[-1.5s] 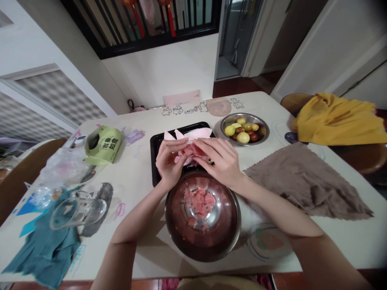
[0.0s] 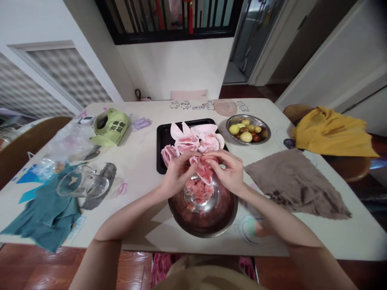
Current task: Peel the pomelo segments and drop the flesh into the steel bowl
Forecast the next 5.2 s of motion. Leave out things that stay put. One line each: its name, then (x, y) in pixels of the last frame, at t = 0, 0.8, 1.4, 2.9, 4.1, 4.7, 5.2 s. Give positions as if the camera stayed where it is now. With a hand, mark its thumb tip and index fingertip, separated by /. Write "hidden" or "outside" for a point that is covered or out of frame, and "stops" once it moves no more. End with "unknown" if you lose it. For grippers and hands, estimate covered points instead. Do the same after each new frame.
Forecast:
pink pomelo segment with membrane: (203, 169) (197, 170) (197, 172) (196, 174) (193, 169) stops
left hand: (198, 163)/(204, 155) (197, 170)/(204, 163) (196, 171)/(202, 167) (199, 163)/(198, 162) (196, 166)/(200, 162) (200, 169)/(201, 163) (195, 158)/(199, 159)
right hand: (207, 158)/(204, 157) (210, 176)/(201, 165) (216, 183)/(203, 179) (211, 177)/(199, 172) (205, 171)/(200, 166) (210, 179)/(202, 175) (207, 170)/(202, 165)

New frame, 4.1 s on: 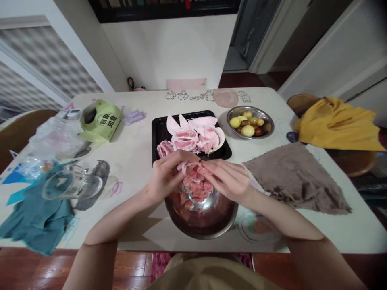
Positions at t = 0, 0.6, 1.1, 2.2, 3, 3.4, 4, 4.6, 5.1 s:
pink pomelo segment with membrane: (191, 170) (192, 172) (192, 172) (193, 173) (200, 187) (194, 182) (197, 173) (204, 180) (191, 164)
chunk of pink pomelo flesh: hidden hidden hidden hidden hidden hidden hidden (220, 174) (207, 167)
left hand: (194, 167)/(199, 163) (198, 172)/(200, 164) (193, 159)/(197, 159) (190, 175)/(202, 160) (198, 190)/(212, 177) (196, 185)/(210, 176) (200, 172)/(208, 163) (204, 175)/(211, 170) (192, 166)/(198, 158)
right hand: (204, 172)/(199, 166) (209, 182)/(201, 177) (206, 171)/(201, 166) (206, 181)/(199, 173) (208, 189)/(202, 193) (205, 186)/(199, 185) (204, 171)/(198, 163) (215, 173)/(215, 170) (209, 169)/(203, 170)

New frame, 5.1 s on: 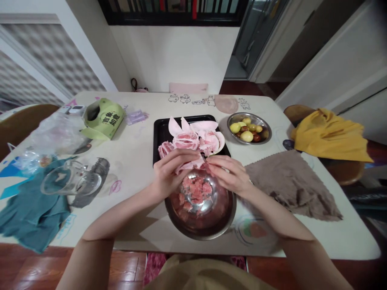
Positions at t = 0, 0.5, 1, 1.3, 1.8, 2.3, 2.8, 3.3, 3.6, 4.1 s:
pink pomelo segment with membrane: (193, 164) (196, 168) (189, 159) (187, 160) (186, 153) (189, 164) (190, 173) (196, 182) (195, 179) (198, 176)
chunk of pink pomelo flesh: (209, 168) (206, 173) (213, 173) (216, 173) (206, 181) hidden hidden hidden hidden hidden
left hand: (195, 167)/(201, 159) (191, 172)/(202, 164) (191, 161)/(189, 155) (193, 161)/(193, 151) (189, 152)/(188, 146) (193, 171)/(190, 157) (199, 179)/(197, 160) (206, 193)/(200, 164) (206, 191)/(199, 165) (201, 184)/(200, 168)
right hand: (210, 170)/(205, 171) (210, 179)/(201, 178) (218, 181)/(211, 179) (220, 174)/(215, 169) (208, 178)/(204, 181) (201, 193)/(199, 191) (204, 174)/(197, 172) (201, 181)/(197, 175) (200, 178)/(200, 176) (205, 175)/(201, 175)

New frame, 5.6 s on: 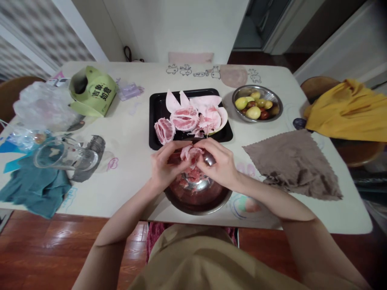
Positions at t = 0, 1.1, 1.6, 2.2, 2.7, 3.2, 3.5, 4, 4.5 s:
pink pomelo segment with membrane: (192, 155) (183, 149) stops
left hand: (193, 156)/(192, 145) (184, 152)/(184, 141) (184, 152)/(184, 142) (185, 152)/(185, 143) stops
right hand: (201, 155)/(193, 149) (196, 165)/(193, 169) (199, 167)/(194, 171) (197, 166)/(194, 169) (198, 167)/(196, 167) (197, 160)/(195, 163) (196, 161)/(194, 164) (198, 164)/(193, 167) (197, 164)/(194, 168)

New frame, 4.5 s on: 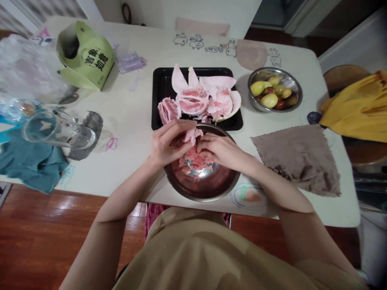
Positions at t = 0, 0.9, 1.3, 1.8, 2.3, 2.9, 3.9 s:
pink pomelo segment with membrane: (193, 135) (193, 135) (193, 135) (193, 136) (193, 137) (195, 140) (196, 144)
left hand: (194, 138)/(197, 127) (193, 138)/(196, 127) (193, 138)/(197, 127) (193, 137)/(197, 127) (192, 139)/(198, 128) (192, 140)/(200, 131) (198, 147)/(202, 136)
right hand: (202, 151)/(198, 155) (206, 153)/(202, 155) (204, 152)/(201, 153) (203, 146)/(205, 147) (217, 109)/(221, 114) (227, 104)/(221, 107) (213, 154)/(209, 159)

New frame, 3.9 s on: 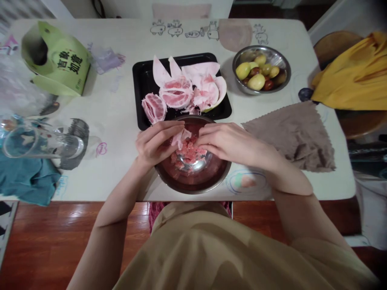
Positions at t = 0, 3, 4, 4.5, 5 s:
left hand: (183, 141)/(184, 129) (184, 141)/(184, 128) (179, 135)/(183, 126) (179, 133)/(178, 123) (179, 135)/(179, 125)
right hand: (201, 146)/(198, 151) (200, 152)/(187, 159) (204, 106)/(198, 107) unknown

